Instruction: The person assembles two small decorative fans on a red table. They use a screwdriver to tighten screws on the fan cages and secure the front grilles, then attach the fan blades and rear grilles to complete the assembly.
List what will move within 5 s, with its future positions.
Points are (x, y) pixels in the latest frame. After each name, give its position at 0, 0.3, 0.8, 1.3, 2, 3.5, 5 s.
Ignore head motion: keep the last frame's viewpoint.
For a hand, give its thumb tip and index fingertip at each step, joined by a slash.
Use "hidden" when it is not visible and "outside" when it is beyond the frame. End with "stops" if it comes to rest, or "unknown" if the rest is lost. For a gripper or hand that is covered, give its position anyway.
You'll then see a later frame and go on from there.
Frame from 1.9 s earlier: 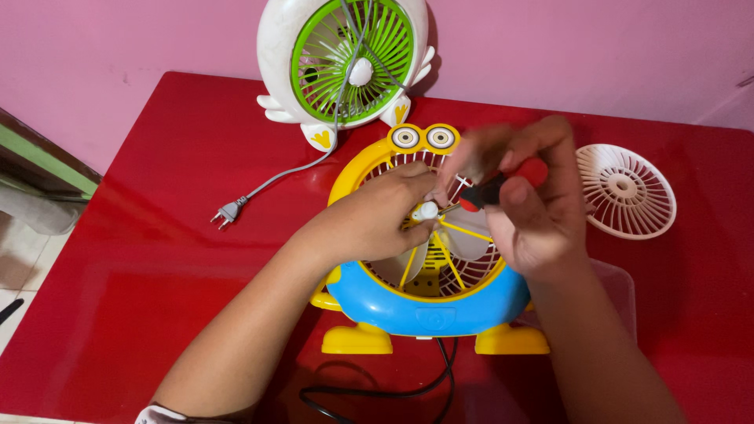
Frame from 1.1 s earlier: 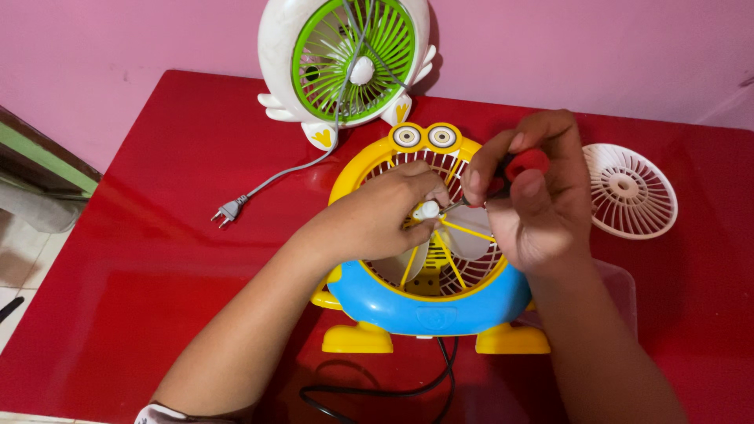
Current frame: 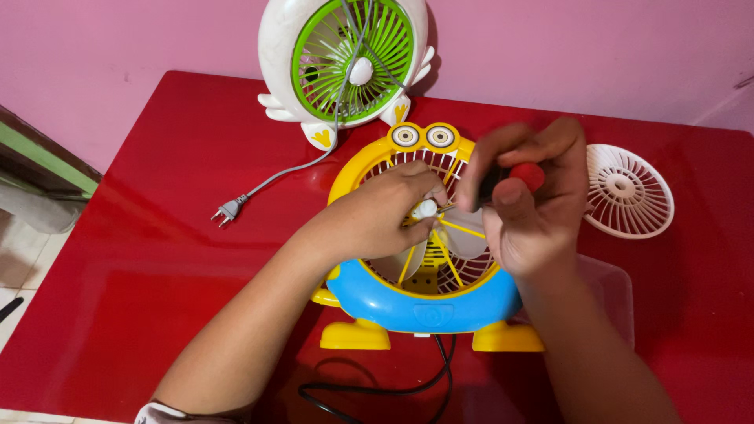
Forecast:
red and black screwdriver: (500, 186) (486, 186) (490, 179) (495, 178) (481, 180) (579, 164) (560, 238)
left hand: (430, 230)/(440, 207) (430, 230)/(442, 204) (429, 230)/(443, 201) (429, 231)/(442, 202) (422, 238)/(440, 199) (423, 230)/(433, 202) (415, 220)/(420, 190)
right hand: (512, 195)/(514, 166) (529, 191)/(484, 168) (496, 186)/(506, 157) (542, 175)/(493, 158) (515, 184)/(481, 163) (614, 160)/(600, 124) (543, 241)/(557, 228)

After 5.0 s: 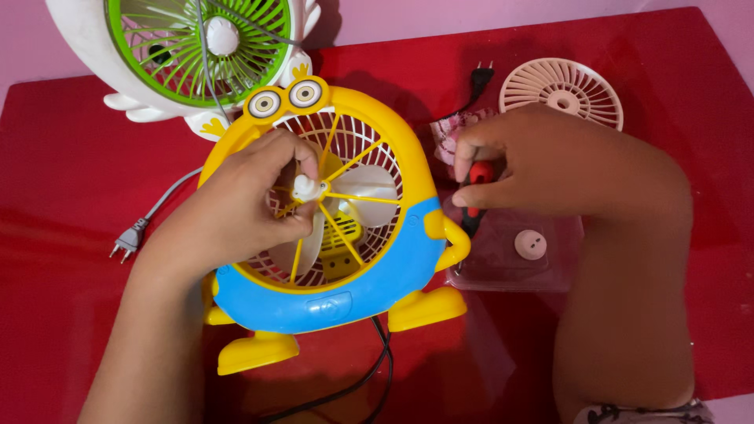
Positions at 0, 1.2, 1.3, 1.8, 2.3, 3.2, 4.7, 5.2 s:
red and black screwdriver: (476, 198) (505, 167) (505, 166) (514, 165) (516, 160) (508, 162) (552, 188) (561, 188)
right hand: (457, 206)/(472, 185) (495, 181)/(487, 177) (498, 178)/(489, 169) (507, 173)/(500, 149) (508, 167)/(504, 137) (496, 168)/(497, 141) (517, 205)/(549, 162) (524, 203)/(557, 165)

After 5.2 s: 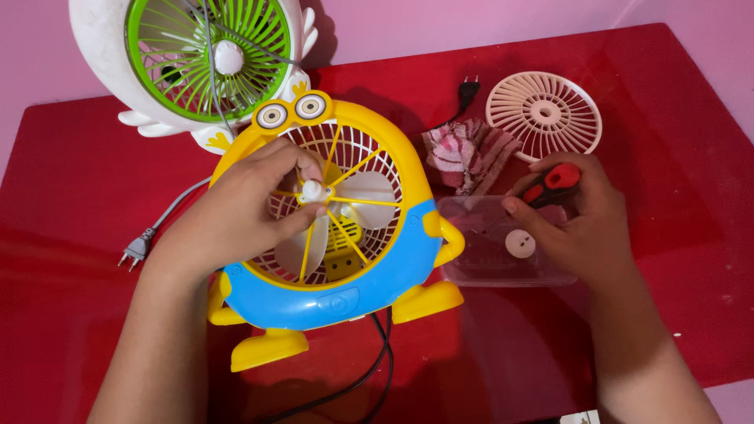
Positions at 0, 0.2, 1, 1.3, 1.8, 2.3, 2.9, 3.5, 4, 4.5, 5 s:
red and black screwdriver: (542, 188) (538, 189) (575, 185) (610, 167) (498, 110) (343, 162) (330, 185) (325, 193) (327, 193) (319, 198) (316, 199)
left hand: (319, 214)/(310, 183) (319, 214)/(310, 183) (289, 226)/(281, 183) (277, 232)/(276, 190) (280, 232)/(282, 193) (285, 234)/(279, 202) (284, 234)/(277, 203) (280, 230)/(283, 199) (278, 232)/(292, 195) (282, 218)/(282, 203) (281, 218)/(286, 203)
right hand: (509, 204)/(538, 167) (506, 204)/(535, 169) (537, 194)/(578, 162) (570, 175)/(627, 146) (440, 125)/(507, 79) (301, 180)/(333, 130) (293, 198)/(318, 152) (289, 204)/(310, 156) (294, 206)/(310, 157) (285, 210)/(300, 161) (279, 213)/(297, 163)

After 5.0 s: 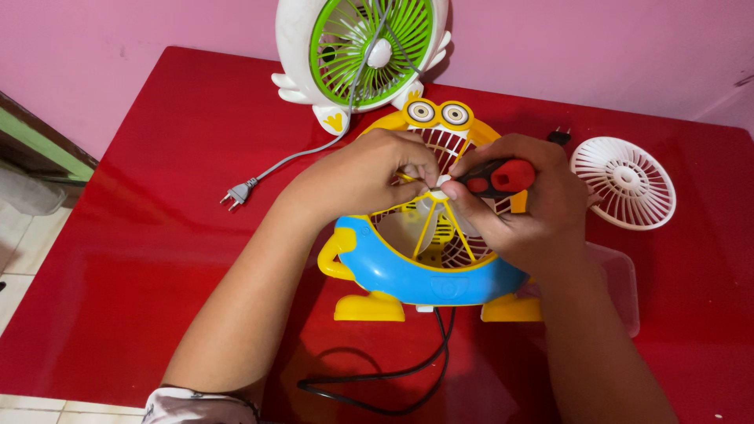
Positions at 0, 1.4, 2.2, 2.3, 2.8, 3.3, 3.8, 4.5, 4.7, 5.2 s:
red and black screwdriver: (491, 180) (502, 175) (500, 166) (498, 160) (458, 132) (468, 139) (464, 145) (480, 130) (464, 128) (459, 140)
left hand: (421, 193)/(431, 181) (424, 195)/(430, 177) (425, 194)/(434, 165) (425, 194)/(434, 165) (417, 193)/(438, 153) (417, 197)/(442, 157) (418, 197)/(441, 158) (412, 190)/(436, 166) (413, 188)/(434, 164) (417, 192)/(437, 159)
right hand: (444, 185)/(495, 147) (460, 174)/(515, 147) (454, 176)/(510, 136) (448, 177)/(506, 124) (451, 145)/(448, 76) (459, 140)/(462, 84) (482, 147)/(472, 106) (491, 132)/(484, 83) (459, 134)/(466, 83) (448, 149)/(450, 96)

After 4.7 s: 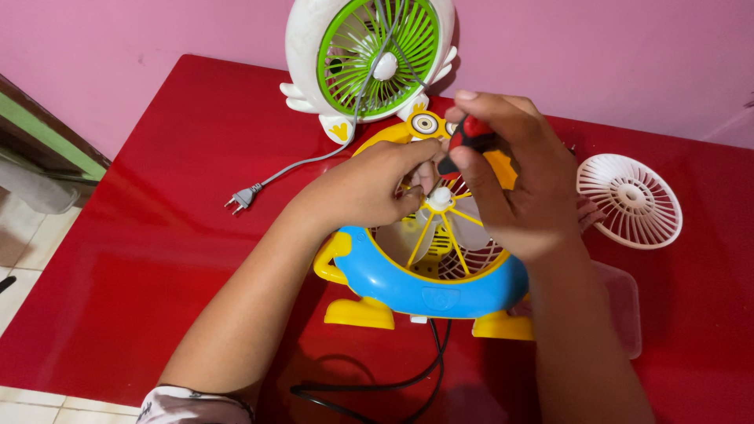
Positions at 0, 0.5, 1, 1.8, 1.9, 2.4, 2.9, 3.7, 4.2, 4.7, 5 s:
red and black screwdriver: (463, 141) (457, 153) (472, 146) (473, 160) (475, 166) (467, 144) (474, 131) (478, 145) stops
left hand: (414, 199)/(436, 175) (418, 202)/(438, 171) (414, 200)/(439, 171) (413, 204)/(439, 182) (420, 208)/(440, 183) (455, 199)/(449, 163) (452, 188)/(464, 137) (444, 188)/(467, 121) (448, 193)/(457, 145) (445, 191)/(466, 134) (445, 188)/(465, 129)
right hand: (459, 148)/(466, 99) (446, 162)/(449, 110) (485, 143)/(482, 95) (469, 149)/(501, 120) (456, 154)/(490, 125) (462, 146)/(473, 93) (456, 142)/(497, 72) (486, 148)/(486, 87) (455, 152)/(478, 91) (463, 146)/(489, 89) (496, 141)/(494, 106)

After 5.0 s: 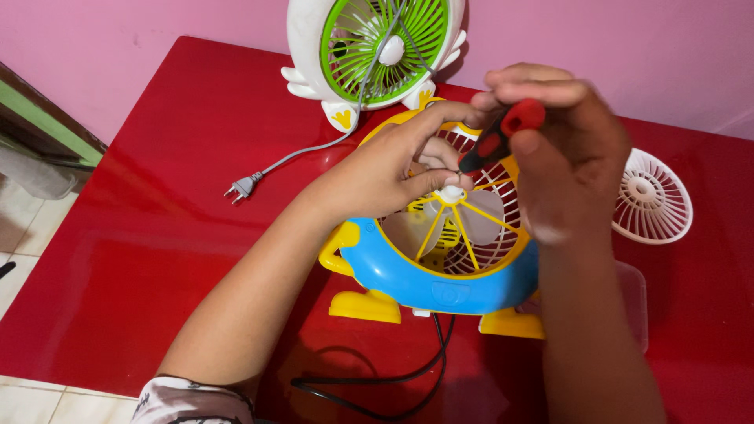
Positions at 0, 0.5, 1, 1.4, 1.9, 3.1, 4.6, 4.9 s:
red and black screwdriver: (500, 133) (500, 146) (492, 134) (508, 147) (493, 133) (496, 136) (503, 129) (516, 135)
left hand: (454, 179)/(478, 117) (461, 188)/(477, 120) (453, 183)/(476, 115) (464, 191)/(481, 124) (454, 177)/(471, 103) (452, 184)/(472, 112) (456, 183)/(483, 117) (459, 187)/(488, 122)
right hand: (515, 130)/(512, 92) (474, 151)/(531, 102) (492, 134)/(505, 101) (463, 143)/(542, 117) (505, 145)/(497, 98) (472, 147)/(505, 101) (454, 140)/(525, 111) (460, 129)/(541, 122)

